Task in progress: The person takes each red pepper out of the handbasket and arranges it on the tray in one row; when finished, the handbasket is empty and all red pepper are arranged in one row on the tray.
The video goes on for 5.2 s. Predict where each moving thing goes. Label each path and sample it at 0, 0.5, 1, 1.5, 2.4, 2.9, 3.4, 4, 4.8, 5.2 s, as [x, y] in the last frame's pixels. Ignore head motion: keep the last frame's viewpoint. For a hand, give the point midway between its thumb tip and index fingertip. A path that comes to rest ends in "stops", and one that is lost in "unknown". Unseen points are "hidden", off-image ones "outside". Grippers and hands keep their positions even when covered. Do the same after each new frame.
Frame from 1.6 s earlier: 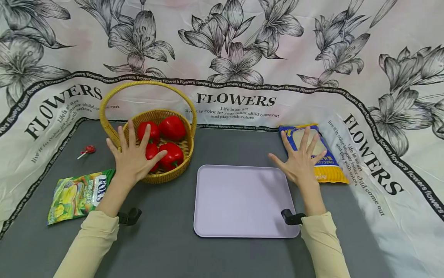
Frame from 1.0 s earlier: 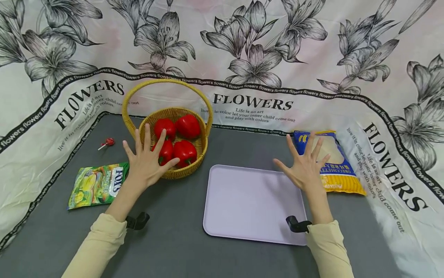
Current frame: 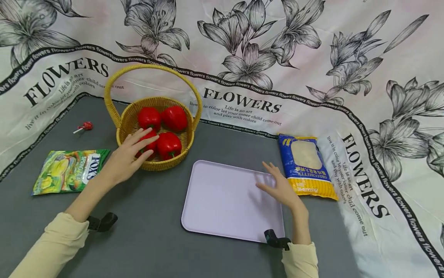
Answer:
red bell pepper: [169, 145] [169, 145] [169, 145] [169, 145] [169, 145] [169, 145] [175, 145] [179, 142] [179, 136] [177, 134]
left hand: [162, 146] [168, 151] [169, 154] [170, 154] [172, 150] [179, 146] [178, 147] [184, 144] [184, 137] [182, 134]
right hand: [263, 173] [278, 202] [278, 227] [281, 235] stops

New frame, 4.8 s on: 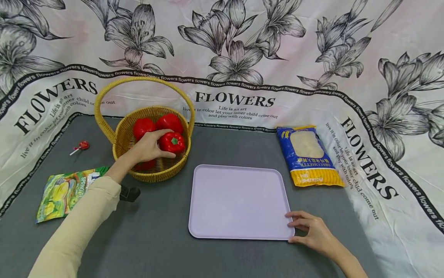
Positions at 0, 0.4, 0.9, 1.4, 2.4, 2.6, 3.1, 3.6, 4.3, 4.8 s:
red bell pepper: [173, 143] [170, 142] [168, 141] [168, 144] [191, 155] [198, 159] [215, 166] [228, 170] [241, 173] [249, 173]
left hand: [179, 144] [176, 141] [172, 139] [172, 140] [194, 153] [201, 157] [218, 164] [232, 168] [245, 171] [253, 173]

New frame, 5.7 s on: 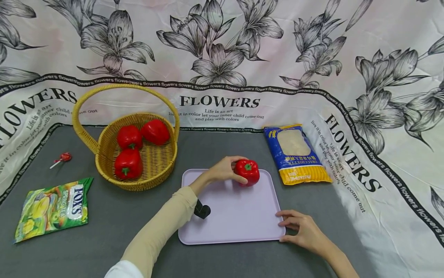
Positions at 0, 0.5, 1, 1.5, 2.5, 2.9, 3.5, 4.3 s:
red bell pepper: [246, 172] [251, 171] [260, 171] [263, 171] stops
left hand: [252, 170] [255, 168] [263, 167] [265, 168] [265, 167] [265, 167] [256, 162] [237, 168]

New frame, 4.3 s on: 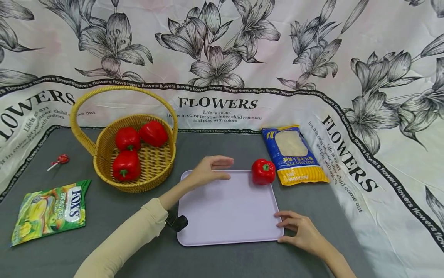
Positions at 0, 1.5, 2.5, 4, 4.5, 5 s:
red bell pepper: [126, 166] [126, 166] [126, 166] [129, 165] [131, 163] [132, 156]
left hand: [236, 169] [152, 167] [133, 166] [138, 166] [137, 165] [140, 153]

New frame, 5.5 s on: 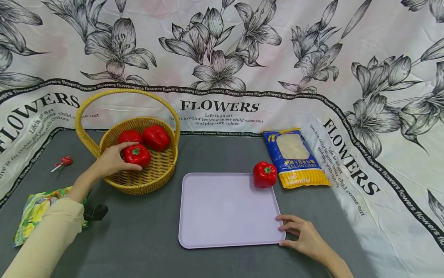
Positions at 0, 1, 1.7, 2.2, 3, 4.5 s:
red bell pepper: [137, 156] [138, 162] [136, 163] [140, 164] [149, 163] [202, 180]
left hand: [144, 154] [144, 161] [144, 161] [149, 161] [155, 161] [208, 179]

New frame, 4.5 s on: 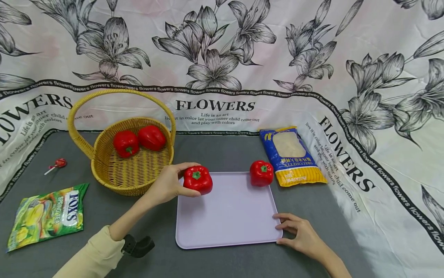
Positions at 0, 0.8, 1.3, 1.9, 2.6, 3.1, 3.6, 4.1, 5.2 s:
red bell pepper: [198, 180] [218, 178] [230, 176] [236, 173] [239, 173] stops
left hand: [204, 179] [224, 176] [237, 174] [244, 171] [246, 172] [245, 173] [243, 171] [239, 170] [236, 166]

